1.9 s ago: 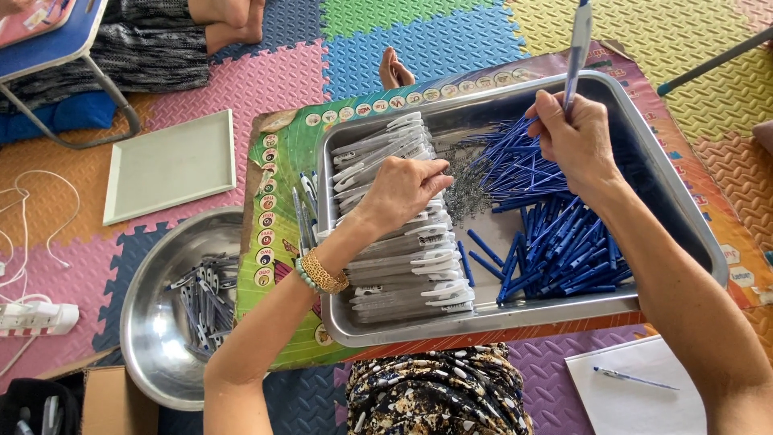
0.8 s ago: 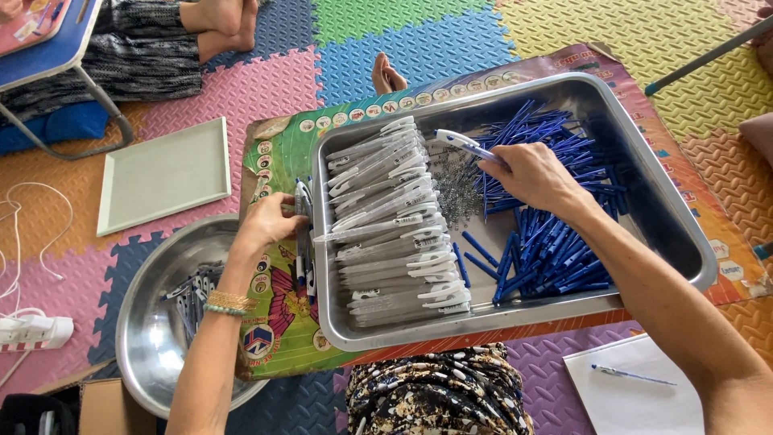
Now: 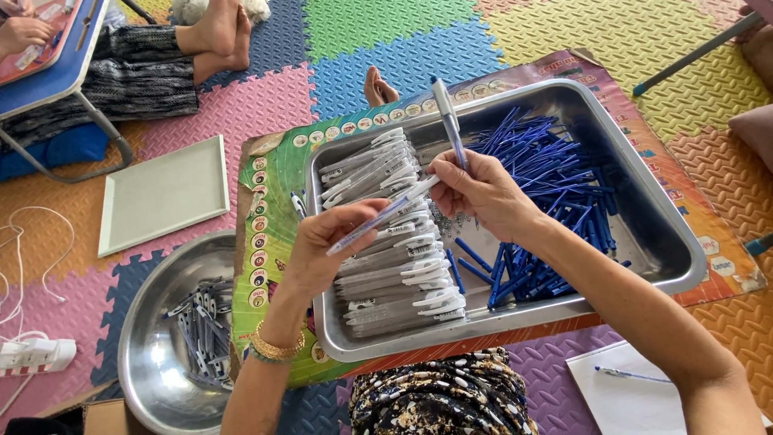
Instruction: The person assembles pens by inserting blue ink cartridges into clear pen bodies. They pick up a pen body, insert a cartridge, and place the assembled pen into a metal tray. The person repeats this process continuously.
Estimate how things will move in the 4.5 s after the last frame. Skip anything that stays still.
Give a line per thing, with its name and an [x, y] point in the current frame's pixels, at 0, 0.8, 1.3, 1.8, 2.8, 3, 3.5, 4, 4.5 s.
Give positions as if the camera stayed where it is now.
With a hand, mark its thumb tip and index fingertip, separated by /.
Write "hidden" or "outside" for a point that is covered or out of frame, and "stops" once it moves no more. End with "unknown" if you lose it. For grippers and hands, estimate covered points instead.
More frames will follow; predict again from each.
white and blue retractable pen: [453, 130] [505, 108] [504, 160] [481, 168] [445, 139] [437, 142] [429, 172] [443, 161] [429, 161]
clear pen body with white clip: [382, 216] [410, 230] [401, 222] [402, 222] [408, 245] [407, 244] [405, 230] [403, 223] [394, 227]
left hand: [380, 235]/[378, 213] [413, 233]/[422, 214] [404, 224]/[410, 197] [408, 224]/[410, 197] [418, 241]/[426, 216] [417, 244]/[423, 216] [408, 238]/[417, 207] [407, 233]/[421, 212] [409, 234]/[416, 215]
right hand: [440, 165]/[429, 172] [478, 127]/[454, 149] [429, 185]/[426, 196] [417, 202]/[421, 193] [425, 174]/[422, 189] [422, 174]/[429, 193] [430, 183]/[457, 204] [441, 173]/[470, 201] [434, 178]/[459, 207]

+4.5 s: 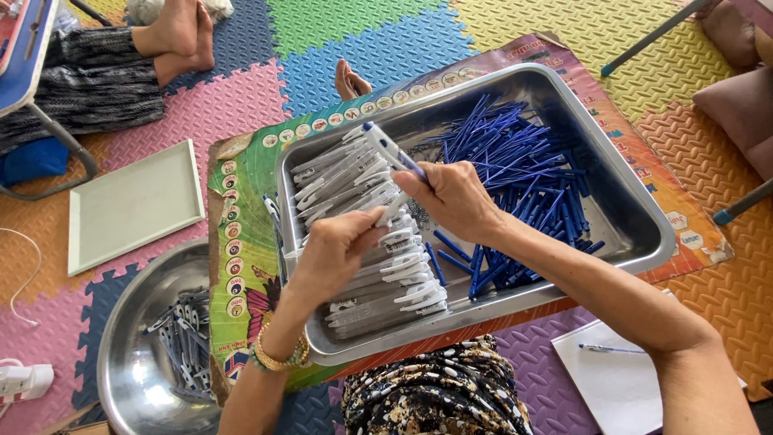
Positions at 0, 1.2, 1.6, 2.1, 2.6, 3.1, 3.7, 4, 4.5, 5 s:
white and blue retractable pen: [399, 156] [518, 62] [565, 58] [576, 57] [556, 64] [529, 90] [541, 86] [528, 91] [519, 107] [527, 87]
clear pen body with white clip: [368, 226] [349, 210] [347, 217] [360, 173] [350, 236] hidden hidden hidden hidden hidden
thin blue ink cartridge: hidden [416, 164] hidden hidden hidden [452, 189] [423, 165] [428, 141] [495, 168] hidden
left hand: [384, 231]/[391, 211] [356, 213]/[364, 199] [347, 221]/[353, 201] [386, 187]/[383, 189] [352, 251]/[358, 224] [430, 209]/[432, 199] [408, 188]/[399, 197] [426, 163]/[409, 196] [485, 178]/[470, 182] [292, 182]/[284, 157]
right hand: [405, 173]/[433, 201] [500, 91]/[513, 131] [548, 83]/[551, 125] [557, 81]/[554, 128] [537, 93]/[543, 136] [515, 112]/[528, 153] [528, 104]/[547, 133] [527, 106]/[545, 126] [523, 119]/[539, 131] [530, 103]/[547, 121]

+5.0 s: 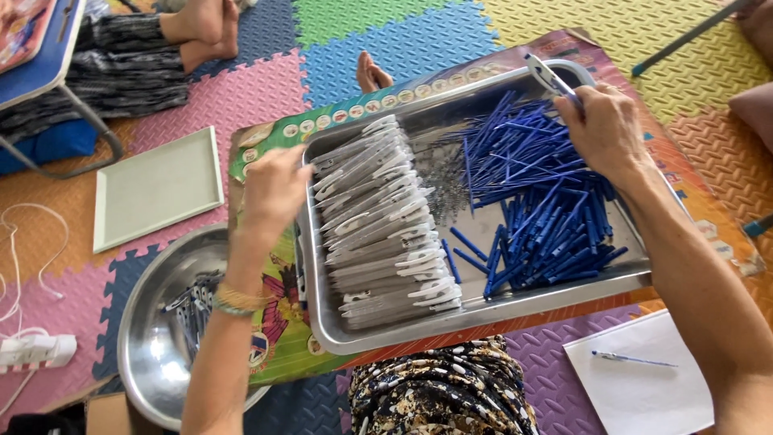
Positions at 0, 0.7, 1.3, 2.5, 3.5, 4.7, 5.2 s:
white and blue retractable pen: [556, 82] [549, 87] [494, 143] [486, 176] [454, 118] [506, 98] [503, 92]
clear pen body with white clip: hidden [287, 217] [360, 190] [393, 202] [417, 208] [406, 186] [392, 186]
left hand: [311, 171]/[304, 145] [285, 230]/[289, 228] [366, 196]/[373, 169] [401, 201]/[404, 179] [427, 208]/[435, 178] [410, 185]/[421, 167] [394, 193]/[408, 178]
right hand: [558, 99]/[574, 118] [545, 102]/[572, 130] [408, 180]/[409, 169] [430, 160]/[426, 169] [449, 135]/[475, 166] [474, 116]/[489, 168] [485, 121]/[497, 166]

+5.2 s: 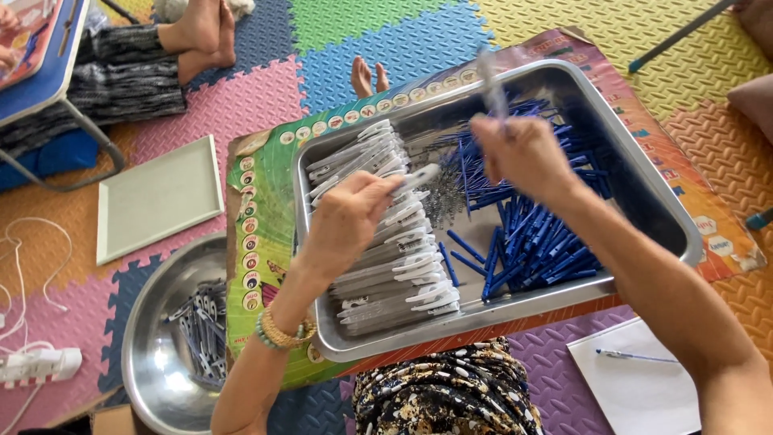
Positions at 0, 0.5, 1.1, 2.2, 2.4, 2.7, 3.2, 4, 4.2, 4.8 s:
white and blue retractable pen: [494, 97] [538, 98] [470, 157] [469, 176] [507, 138] [503, 130] [460, 155] [423, 164] [381, 201] [408, 161]
clear pen body with white clip: [386, 193] [393, 175] [384, 166] [381, 210] hidden hidden hidden hidden hidden hidden
clear pen body with white clip: hidden hidden hidden hidden hidden [293, 283] [294, 296] [235, 245] [290, 205] [396, 250]
left hand: [389, 200]/[403, 185] [406, 186]/[417, 188] [386, 172]/[412, 167] [425, 207]/[429, 204] [431, 205]/[431, 195] [295, 200]/[300, 180] [299, 272]/[296, 246] [229, 238]/[232, 216] [295, 198]/[287, 184] [402, 249]/[409, 218]
right hand: [478, 126]/[491, 170] [544, 113]/[562, 126] [465, 180]/[459, 179] [485, 179]/[480, 174] [518, 145]/[518, 136] [512, 138]/[508, 126] [455, 185]/[457, 186] [418, 191]/[413, 206] [381, 225]/[377, 225] [405, 184]/[406, 198]

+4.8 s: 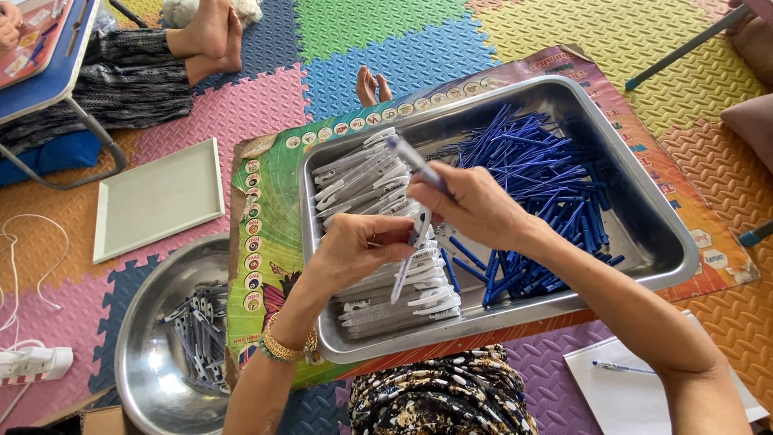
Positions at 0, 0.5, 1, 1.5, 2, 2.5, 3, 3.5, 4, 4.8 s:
white and blue retractable pen: [420, 167] [502, 159] [495, 171] [446, 291] [467, 128] [605, 63] [600, 70] [585, 78] [595, 74] [533, 134]
clear pen body with white clip: [409, 251] [407, 225] [405, 224] [403, 225] [416, 240] [405, 212] [395, 187] [398, 228] hidden hidden
thin blue ink cartridge: hidden hidden hidden hidden hidden hidden hidden hidden [465, 186] [437, 186]
left hand: [411, 253]/[418, 222] [409, 226]/[419, 197] [413, 229]/[414, 198] [415, 225]/[412, 202] [425, 242]/[431, 214] [409, 214]/[423, 204] [408, 205]/[403, 204] [438, 238]/[428, 203] [431, 210]/[439, 206] [426, 179]/[427, 166]
right hand: [417, 189]/[417, 203] [445, 172]/[439, 191] [423, 204]/[432, 196] [412, 239]/[411, 242] [440, 169]/[439, 178] [574, 87]/[573, 102] [569, 94]/[570, 108] [552, 104]/[553, 122] [572, 98]/[568, 118] [530, 156]/[539, 161]

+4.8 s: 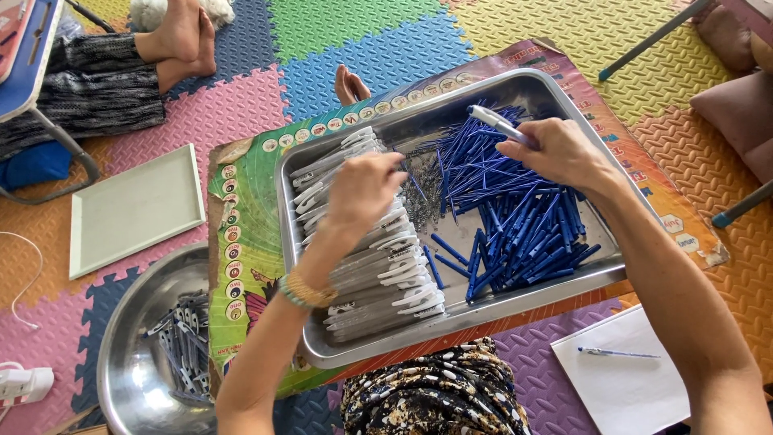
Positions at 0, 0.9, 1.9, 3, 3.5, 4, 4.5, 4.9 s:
white and blue retractable pen: [507, 128] [381, 144] [440, 127] [435, 158] [418, 171] [408, 143] [512, 35] [480, 103]
clear pen body with white clip: hidden hidden [237, 278] [352, 216] [354, 217] [360, 223] [363, 236] [372, 197]
left hand: [403, 177]/[404, 164] [298, 263]/[289, 237] [202, 242]/[199, 219] [357, 216]/[355, 183] [363, 215]/[354, 180] [367, 224]/[370, 192] [377, 241]/[377, 202] [385, 199]/[399, 190]
right hand: [505, 150]/[515, 155] [398, 171]/[396, 150] [424, 150]/[417, 181] [366, 192]/[371, 181] [360, 199]/[362, 189] [383, 154]/[376, 153] [479, 65]/[476, 91] [461, 133]/[461, 140]

